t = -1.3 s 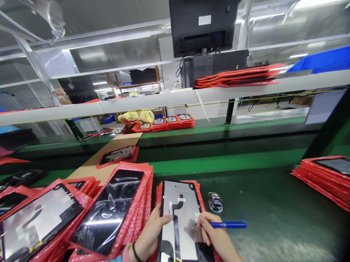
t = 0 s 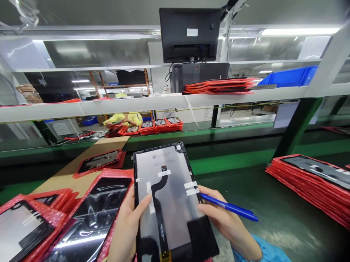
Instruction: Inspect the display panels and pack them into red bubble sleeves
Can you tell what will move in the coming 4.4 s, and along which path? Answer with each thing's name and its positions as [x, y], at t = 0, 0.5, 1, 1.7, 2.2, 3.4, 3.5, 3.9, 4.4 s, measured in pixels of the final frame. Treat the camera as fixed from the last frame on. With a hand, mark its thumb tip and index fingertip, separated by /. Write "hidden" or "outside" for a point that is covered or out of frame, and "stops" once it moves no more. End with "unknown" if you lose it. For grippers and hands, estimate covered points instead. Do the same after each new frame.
blue pen: [229, 207] [239, 199] [232, 200] [228, 198] [228, 200] [229, 201] [230, 202] [230, 208] [229, 203]
left hand: [150, 190]/[144, 176] [159, 230]/[155, 187] [169, 244]/[169, 197] [159, 235]/[171, 199] [152, 244]/[172, 206] [162, 248]/[172, 208] [157, 242]/[171, 207] [155, 239]/[167, 199] [152, 236]/[167, 199]
right hand: [200, 204]/[196, 187] [200, 191]/[200, 176] [196, 191]/[197, 178] stops

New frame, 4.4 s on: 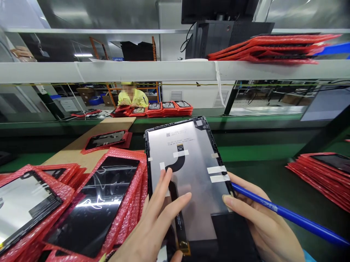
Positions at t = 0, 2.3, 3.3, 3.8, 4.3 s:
tablet display panel with protective film: [192, 194] [186, 188] [161, 174] [173, 188] [188, 183]
blue pen: [288, 214] [290, 223] [260, 194] [248, 201] [260, 228]
right hand: [226, 191]/[224, 172] [242, 233]/[224, 176] [238, 160]/[222, 150] [225, 191]/[206, 181] [234, 215]/[207, 179]

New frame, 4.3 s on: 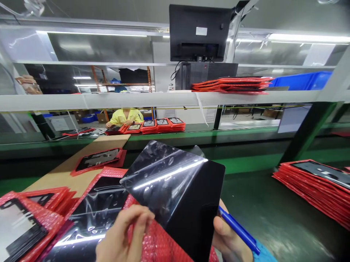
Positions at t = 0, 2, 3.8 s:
tablet display panel with protective film: [178, 195] [146, 204] [148, 208]
blue pen: [237, 229] [230, 244] [206, 233]
left hand: [145, 212]/[147, 214] [95, 195]/[96, 195] [110, 207]/[112, 209]
right hand: [215, 219]/[195, 191] [195, 234]/[187, 232] [188, 216]/[177, 208]

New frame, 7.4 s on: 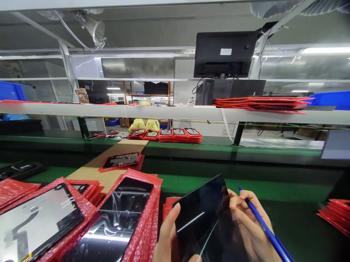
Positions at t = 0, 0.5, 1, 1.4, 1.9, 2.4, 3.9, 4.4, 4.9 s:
tablet display panel with protective film: [211, 229] [207, 235] [207, 235] [207, 236] [207, 237] [210, 237] [189, 250] [189, 255] [190, 258]
blue pen: [265, 227] [259, 218] [259, 215] [259, 212] [258, 210] [261, 214] [253, 227] [247, 235] outside

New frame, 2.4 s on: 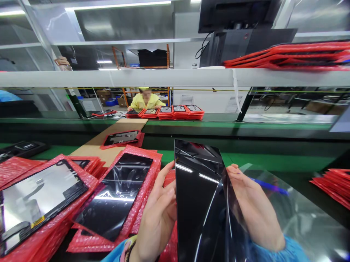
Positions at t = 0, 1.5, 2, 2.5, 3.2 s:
tablet display panel with protective film: [208, 205] [187, 213] [187, 214] [188, 216] [190, 210]
blue pen: [265, 185] [252, 195] [242, 200] [241, 220] [224, 220]
left hand: [175, 184]/[172, 164] [169, 187]/[166, 176] [174, 198]/[171, 185] [175, 200]/[167, 185] [181, 198]/[174, 180]
right hand: [229, 174]/[234, 166] [234, 178]/[235, 173] [231, 190]/[224, 188] [227, 201]/[222, 191] [216, 221]/[210, 217]

